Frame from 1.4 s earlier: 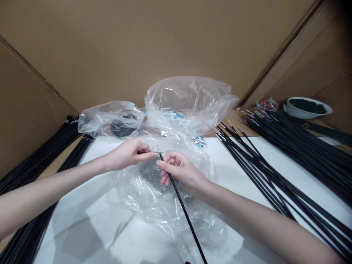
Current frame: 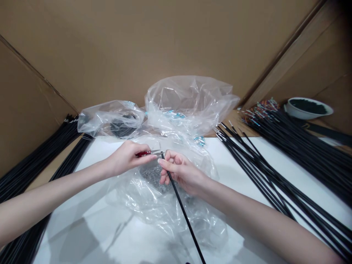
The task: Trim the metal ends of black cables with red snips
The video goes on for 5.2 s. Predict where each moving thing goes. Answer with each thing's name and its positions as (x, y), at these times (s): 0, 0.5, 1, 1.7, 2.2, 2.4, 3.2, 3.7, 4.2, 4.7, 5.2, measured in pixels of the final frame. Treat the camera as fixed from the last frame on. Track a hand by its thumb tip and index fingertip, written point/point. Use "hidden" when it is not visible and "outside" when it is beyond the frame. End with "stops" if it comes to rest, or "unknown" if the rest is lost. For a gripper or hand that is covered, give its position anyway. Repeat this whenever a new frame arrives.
red snips: (147, 153) (146, 151) (149, 152) (143, 154) (143, 150) (144, 152) (144, 153) (148, 153) (133, 140) (127, 155) (160, 234)
black cable with metal ends: (183, 209) (184, 208) (187, 208) (186, 209) (185, 206) (186, 207) (184, 208) (184, 210) (186, 220) outside (246, 196)
left hand: (154, 157)/(145, 161) (153, 156)/(144, 160) (157, 156)/(143, 162) (151, 159)/(144, 160) (150, 155)/(144, 160) (150, 157)/(143, 158) (151, 157)/(145, 160) (147, 150)/(150, 164) (135, 141)/(145, 146) (130, 134)/(140, 150) outside/(203, 242)
right hand: (159, 161)/(167, 163) (158, 160)/(168, 163) (157, 162)/(168, 164) (160, 158)/(160, 163) (159, 159)/(160, 163) (158, 159)/(161, 164) (160, 156)/(160, 164) (157, 158)/(151, 157) (157, 164)/(149, 157) (150, 180)/(143, 166) unknown

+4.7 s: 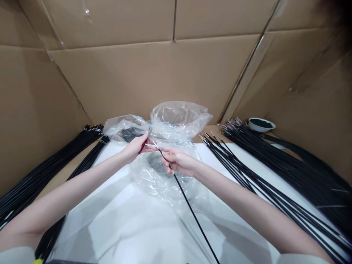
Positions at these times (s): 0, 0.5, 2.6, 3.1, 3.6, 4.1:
red snips: (144, 144) (169, 161) (157, 153) (146, 141) (118, 126) hidden
black cable with metal ends: (188, 203) (206, 151) (202, 183) (184, 181) (219, 158) (240, 162)
left hand: (148, 130)/(152, 142) (187, 181)/(188, 169) (163, 149)/(168, 150) (157, 143)/(154, 146) (126, 127)/(124, 131) unknown
right hand: (160, 154)/(154, 150) (228, 67)/(209, 64) (163, 149)/(161, 153) (160, 149)/(158, 154) (203, 138)/(199, 136) (223, 141)/(225, 140)

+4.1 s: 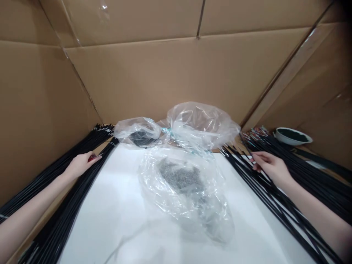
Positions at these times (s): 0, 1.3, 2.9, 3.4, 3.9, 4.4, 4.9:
red snips: hidden (83, 165) hidden (262, 205) (189, 141) (171, 152) (169, 149)
black cable with metal ends: hidden hidden hidden (268, 227) (295, 251) (234, 227) (218, 202)
right hand: (252, 156)/(255, 156) (220, 168)/(217, 152) outside (172, 234)/(163, 226) (221, 191)/(222, 194) (191, 182)/(194, 184) (190, 166)/(187, 172)

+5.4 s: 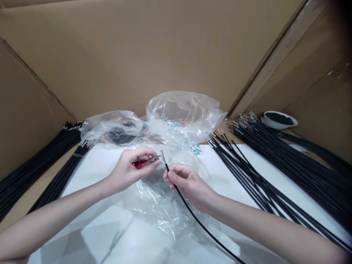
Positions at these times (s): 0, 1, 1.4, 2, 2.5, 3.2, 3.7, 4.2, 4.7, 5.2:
red snips: (143, 163) (147, 161) (148, 176) (148, 160) (150, 163) (146, 170) (146, 174) (141, 163) (146, 166) (143, 150)
black cable with metal ends: (197, 219) (181, 222) (184, 221) (184, 217) (183, 218) (181, 217) (182, 216) (183, 214) (183, 216) (181, 217)
left hand: (159, 164)/(157, 161) (161, 162)/(155, 162) (154, 170)/(159, 169) (160, 162)/(155, 165) (159, 164)/(159, 164) (154, 170)/(155, 166) (156, 168)/(158, 169) (156, 166)/(156, 158) (158, 169)/(160, 164) (159, 156)/(161, 150)
right hand: (167, 173)/(165, 179) (160, 176)/(164, 177) (165, 179)/(165, 177) (167, 175)/(169, 173) (164, 176)/(164, 172) (164, 176)/(166, 176) (164, 175)/(166, 175) (166, 171)/(167, 172) (166, 177)/(169, 178) (165, 183)/(170, 180)

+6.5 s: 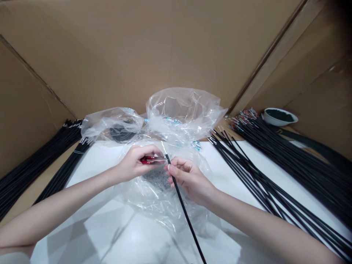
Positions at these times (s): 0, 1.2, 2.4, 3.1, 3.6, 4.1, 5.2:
black cable with metal ends: (184, 208) (181, 215) (181, 208) (185, 213) (185, 211) (180, 211) (178, 212)
left hand: (161, 164)/(161, 158) (155, 164)/(146, 162) (156, 162)/(147, 162) (157, 161)/(148, 162) (152, 162)/(143, 162) (155, 159)/(145, 162) (152, 162)/(142, 161)
right hand: (168, 166)/(171, 169) (160, 169)/(164, 173) (156, 167)/(161, 172) (159, 166)/(162, 172) (160, 163)/(163, 167) (159, 164)/(158, 170) (155, 168)/(161, 175)

